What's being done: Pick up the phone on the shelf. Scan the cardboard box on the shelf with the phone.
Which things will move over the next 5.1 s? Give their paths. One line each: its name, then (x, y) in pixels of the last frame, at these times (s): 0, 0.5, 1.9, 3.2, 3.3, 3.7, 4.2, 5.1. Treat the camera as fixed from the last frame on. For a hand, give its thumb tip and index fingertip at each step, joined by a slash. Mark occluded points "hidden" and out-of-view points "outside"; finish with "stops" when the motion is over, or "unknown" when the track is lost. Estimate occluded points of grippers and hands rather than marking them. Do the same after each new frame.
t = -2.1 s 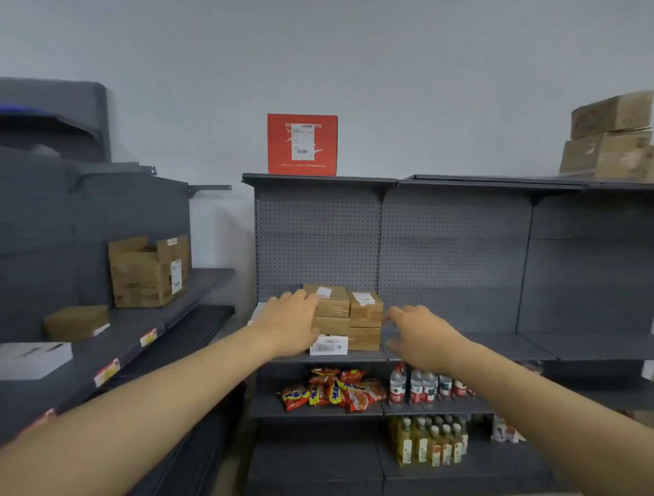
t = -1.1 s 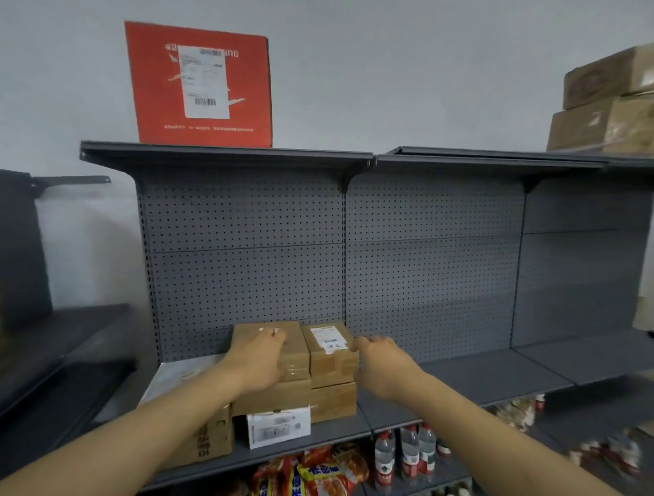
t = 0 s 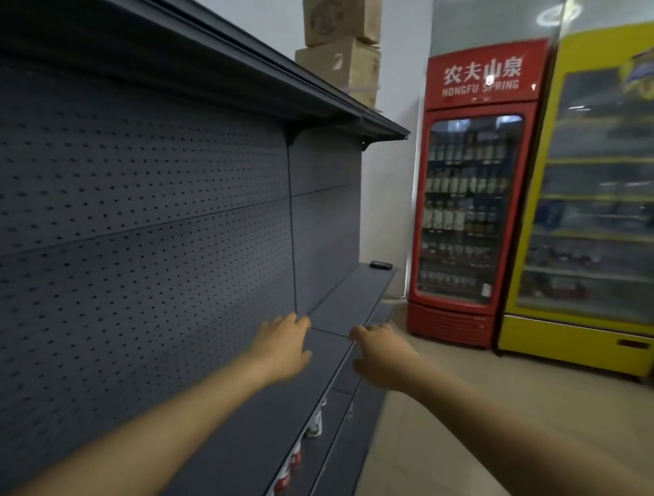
left hand: (314, 346)/(308, 324) (392, 283)/(386, 270) (402, 238)/(398, 232) (389, 243)/(385, 242) (387, 245)/(383, 244) (381, 252)/(375, 252) (378, 263)/(371, 264) (375, 258)/(366, 259)
right hand: (355, 357)/(351, 331) (423, 291)/(423, 278) (422, 239)/(419, 235) (400, 245)/(397, 245) (399, 249)/(397, 248) (388, 252)/(386, 253) (383, 264)/(381, 261) (378, 256)/(370, 257)

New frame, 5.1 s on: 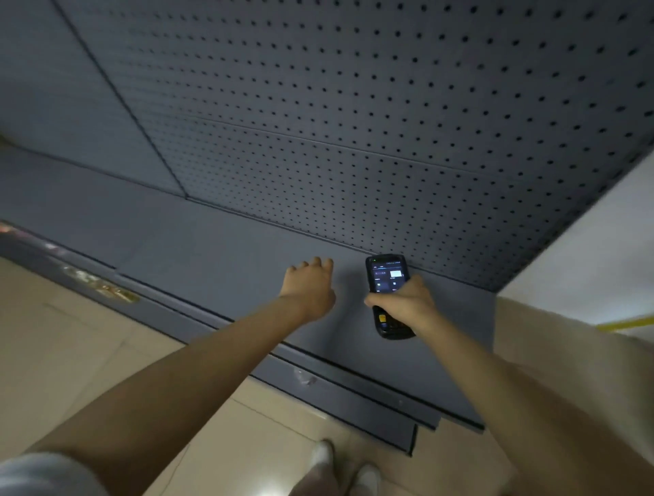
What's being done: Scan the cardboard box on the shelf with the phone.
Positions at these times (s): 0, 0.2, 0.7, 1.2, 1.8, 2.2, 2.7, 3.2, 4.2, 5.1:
black handheld scanner phone: (390, 295) (310, 279) (8, 317) outside outside outside outside outside outside outside
left hand: (330, 287)/(326, 261) (248, 282)/(242, 257) outside outside outside outside outside outside outside outside
right hand: (364, 302)/(394, 287) (277, 289)/(310, 273) outside/(3, 312) outside outside outside outside outside outside outside

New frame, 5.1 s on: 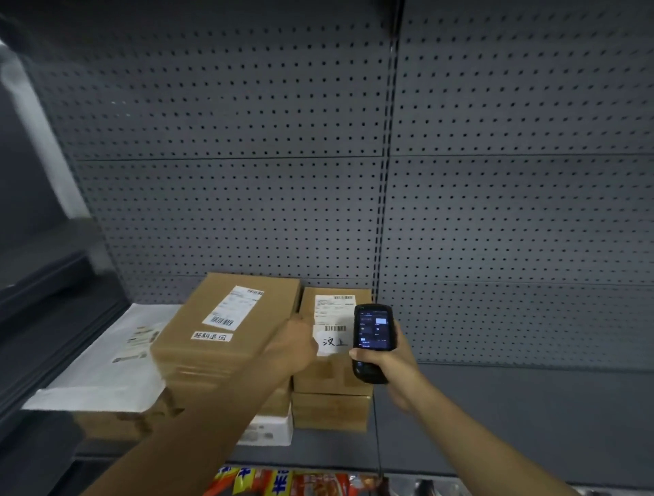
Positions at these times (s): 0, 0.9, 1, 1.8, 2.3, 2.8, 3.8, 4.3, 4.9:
black handheld scanner phone: (374, 342) (383, 336) (391, 341) (410, 373) (408, 384) (396, 379) (327, 387) (323, 386) (334, 386)
small cardboard box marked 汶上: (333, 337) (338, 339) (340, 348) (351, 364) (352, 363) (363, 320) (332, 285) (327, 284) (333, 286)
left hand: (310, 340)/(308, 328) (332, 346)/(313, 320) (332, 351)/(314, 327) (338, 378)/(318, 368) (333, 385)/(325, 373) (337, 354)/(320, 324) (293, 334)/(285, 280) (291, 334)/(283, 281) (298, 333)/(288, 281)
right hand: (346, 359)/(370, 321) (357, 345)/(374, 321) (366, 351)/(382, 325) (386, 394)/(418, 339) (383, 410)/(419, 350) (374, 410)/(386, 345) (303, 419)/(311, 349) (299, 419)/(307, 347) (308, 420)/(317, 348)

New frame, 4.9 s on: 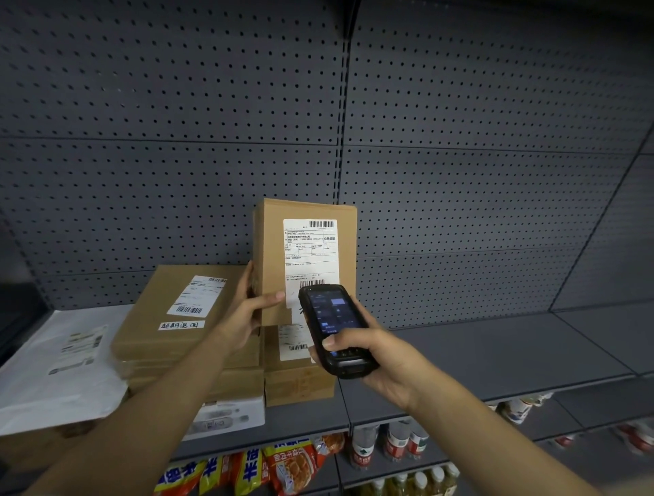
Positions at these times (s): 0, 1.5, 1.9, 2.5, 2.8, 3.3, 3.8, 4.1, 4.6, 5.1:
black handheld scanner phone: (338, 330) (464, 321) (456, 322) (450, 323) (448, 325) (379, 312) (333, 331) (331, 332) (350, 338) (370, 380)
small cardboard box marked 汶上: (306, 262) (405, 325) (405, 333) (405, 337) (406, 335) (415, 333) stops
small cardboard box marked 济宁: (298, 365) (298, 365) (298, 365) (298, 365) (298, 365) (298, 365) (305, 327) (302, 328) (317, 330) (336, 369)
left hand: (288, 301)/(262, 261) (404, 325)/(387, 331) (403, 328)/(397, 337) (402, 339)/(392, 340) (395, 342)/(389, 343) (323, 337)/(328, 330) (302, 344)/(285, 333) (294, 352)/(276, 335) (305, 359)/(274, 341) (321, 407)/(300, 378)
right hand: (324, 357)/(315, 305) (456, 332)/(453, 308) (447, 331)/(446, 310) (442, 333)/(443, 313) (438, 339)/(446, 311) (369, 329)/(374, 312) (323, 347)/(322, 332) (321, 349)/(322, 328) (336, 352)/(349, 331) (360, 410)/(370, 368)

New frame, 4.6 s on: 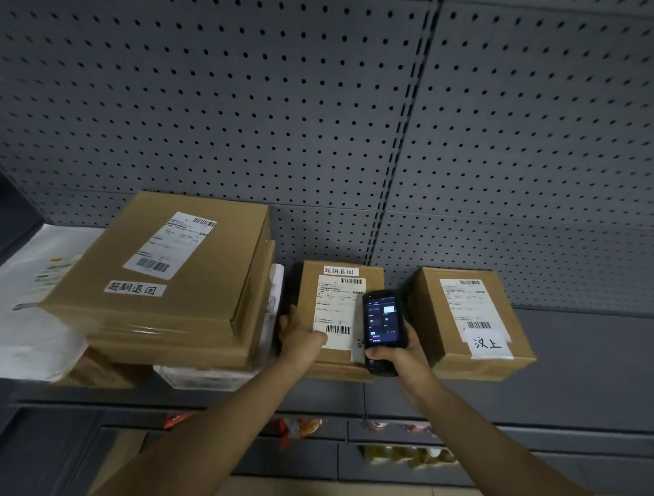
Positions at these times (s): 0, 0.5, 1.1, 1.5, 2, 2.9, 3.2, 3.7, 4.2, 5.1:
black handheld scanner phone: (383, 331) (400, 400) (403, 436) (402, 446) (406, 445) outside outside outside (520, 481) (610, 325)
small cardboard box marked 济宁: (338, 318) (346, 368) (345, 397) (345, 399) (342, 390) (374, 283) (374, 289) (376, 290) (384, 282) (481, 279)
left hand: (321, 338)/(289, 305) (327, 415)/(310, 366) (331, 453)/(304, 402) (335, 470)/(307, 413) (326, 468)/(304, 396) (364, 397)/(313, 288) (369, 402)/(316, 295) (366, 402)/(322, 303) (375, 376)/(354, 315) (510, 306)/(484, 307)
right hand: (360, 356)/(385, 314) (376, 442)/(403, 378) (381, 487)/(407, 411) outside/(420, 412) (382, 495)/(418, 399) outside/(421, 495) outside outside outside/(479, 424) (590, 345)/(581, 306)

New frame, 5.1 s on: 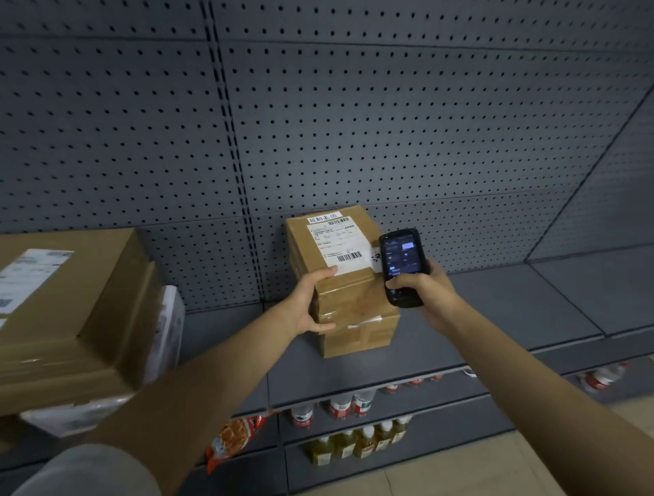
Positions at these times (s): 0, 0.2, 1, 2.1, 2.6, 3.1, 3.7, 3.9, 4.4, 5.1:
black handheld scanner phone: (405, 267) (403, 271) (407, 270) (115, 281) (93, 292) (99, 310) (155, 331) (187, 385) outside outside
small cardboard box marked 济宁: (337, 258) (340, 264) (349, 266) (359, 262) stops
large flat cardboard box with labels: (61, 302) (61, 302) (61, 302) (61, 302) (61, 302) (56, 309) (82, 277) (126, 293) (185, 288) (176, 293)
left hand: (342, 271)/(334, 278) (346, 274)/(336, 280) (348, 273)/(339, 282) (17, 284)/(43, 274) outside outside outside (25, 387)/outside (110, 417)/(34, 309) (99, 410)/(28, 305)
right hand: (387, 285)/(392, 259) (386, 287)/(394, 263) (386, 282)/(397, 261) (88, 305)/(104, 278) (50, 314)/(93, 286) (66, 334)/(95, 303) (109, 363)/(160, 287) (139, 439)/(192, 323) outside outside

